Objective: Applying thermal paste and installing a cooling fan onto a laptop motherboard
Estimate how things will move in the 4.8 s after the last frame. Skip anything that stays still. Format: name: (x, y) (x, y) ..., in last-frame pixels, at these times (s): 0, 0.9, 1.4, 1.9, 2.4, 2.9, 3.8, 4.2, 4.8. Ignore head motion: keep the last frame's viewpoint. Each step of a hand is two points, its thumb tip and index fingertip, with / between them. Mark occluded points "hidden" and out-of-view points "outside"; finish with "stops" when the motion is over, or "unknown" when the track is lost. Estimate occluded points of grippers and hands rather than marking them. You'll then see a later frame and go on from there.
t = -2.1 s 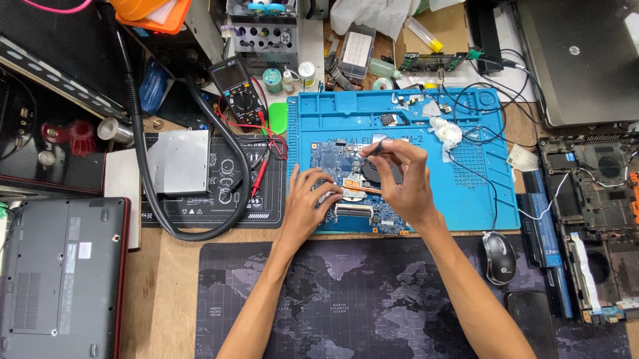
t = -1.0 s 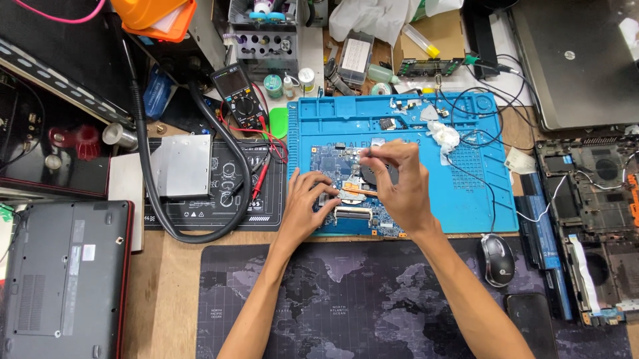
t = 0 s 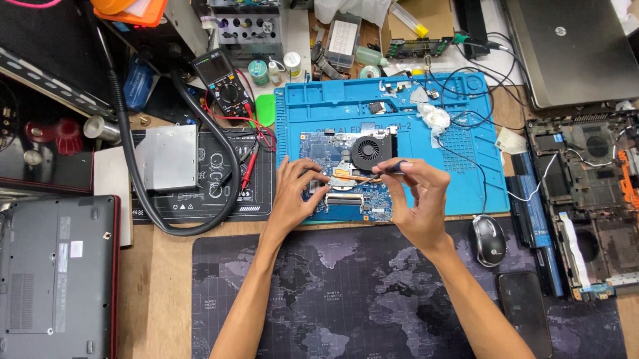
small precision screwdriver: (387, 170) (373, 175) (372, 168) (376, 170) (370, 166) (372, 170) (341, 168) (344, 165) (333, 160)
right hand: (385, 175)/(406, 160) (372, 178)/(383, 168) (368, 171)/(376, 163) (368, 174)/(386, 167) (370, 173)/(375, 162) (362, 177)/(378, 168) (347, 171)/(356, 158) (343, 170)/(355, 156) (331, 164)/(340, 148)

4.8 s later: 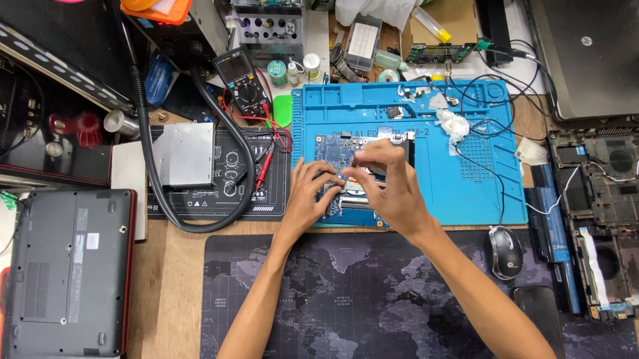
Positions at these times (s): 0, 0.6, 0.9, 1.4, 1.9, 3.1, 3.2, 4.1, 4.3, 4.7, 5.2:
small precision screwdriver: (353, 165) (348, 170) (349, 170) (347, 179) (364, 177) (388, 186) (390, 181) (389, 176) (389, 176) (391, 175) (393, 180)
right hand: (351, 168)/(362, 153) (344, 181)/(351, 168) (345, 181)/(354, 169) (339, 187)/(349, 180) (371, 181)/(380, 165) (381, 197)/(395, 193) (386, 187)/(390, 180) (390, 181)/(393, 174) (386, 180)/(396, 173) (390, 180)/(397, 174) (381, 185)/(399, 179)

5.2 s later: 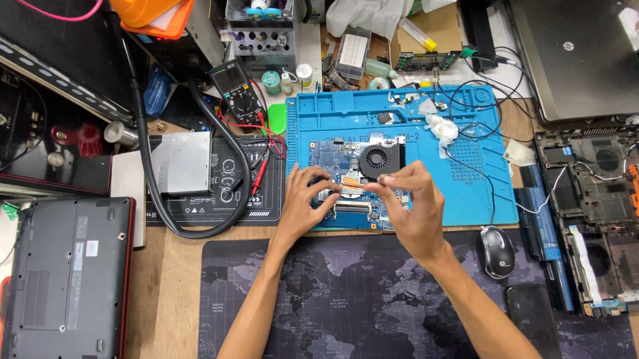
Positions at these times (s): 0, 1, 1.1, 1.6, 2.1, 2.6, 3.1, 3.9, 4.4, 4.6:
small precision screwdriver: (381, 181) (376, 179) (373, 174) (373, 150) (362, 148) (359, 145) (366, 148) (358, 147) (353, 172) (351, 178)
right hand: (371, 186)/(386, 179) (368, 185)/(378, 174) (369, 180)/(373, 165) (374, 157)/(387, 141) (355, 157)/(371, 142) (359, 148)/(366, 141) (362, 152)/(376, 147) (357, 154)/(366, 140) (357, 177)/(370, 162) (357, 181)/(372, 166)

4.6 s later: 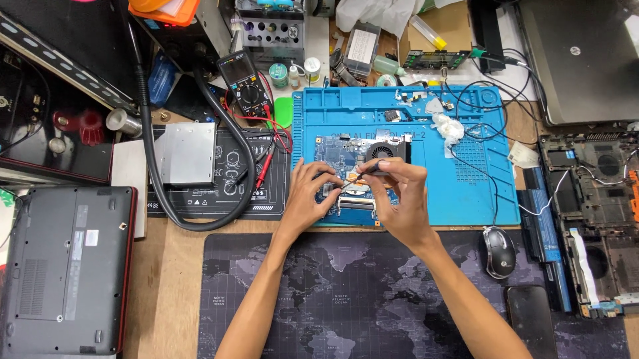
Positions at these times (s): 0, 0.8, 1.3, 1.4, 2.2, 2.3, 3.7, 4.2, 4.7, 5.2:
small precision screwdriver: (361, 174) (358, 179) (355, 175) (357, 174) (351, 176) (353, 182) (354, 171) (342, 128) (242, 53) (232, 47)
left hand: (341, 191)/(342, 185) (343, 190)/(343, 186) (342, 190)/(343, 187) (343, 190)/(343, 186) (343, 191)/(344, 187) (344, 191)/(343, 187) (344, 190)/(343, 184) (312, 171)/(319, 164) stops
right hand: (367, 177)/(383, 162) (359, 182)/(369, 173) (362, 177)/(363, 170) (366, 173)/(368, 167) (353, 183)/(358, 177) (351, 185)/(361, 183) (357, 177)/(360, 167) (340, 135)/(348, 122) (243, 63)/(234, 62) (238, 57)/(233, 54)

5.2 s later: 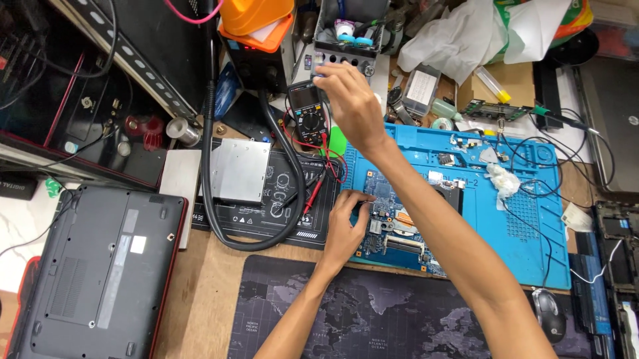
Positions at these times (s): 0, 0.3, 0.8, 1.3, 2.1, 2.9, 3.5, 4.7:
blue laptop motherboard with cooling fan: (409, 223) (409, 223) (409, 223) (410, 222) (415, 216) (436, 223) stops
left hand: (365, 204)/(374, 201) (368, 205)/(377, 204) (368, 205)/(379, 204) (370, 206)/(367, 194) (360, 221)/(358, 201) (466, 247)/(471, 204) (457, 223)/(465, 199) (460, 225)/(470, 203)
right hand: (319, 87)/(316, 84) (332, 110)/(326, 85) (466, 192)/(478, 179) (469, 198)/(466, 192) (479, 201)/(490, 176) (473, 207)/(489, 184) (466, 216)/(475, 209) (472, 212)/(471, 206)

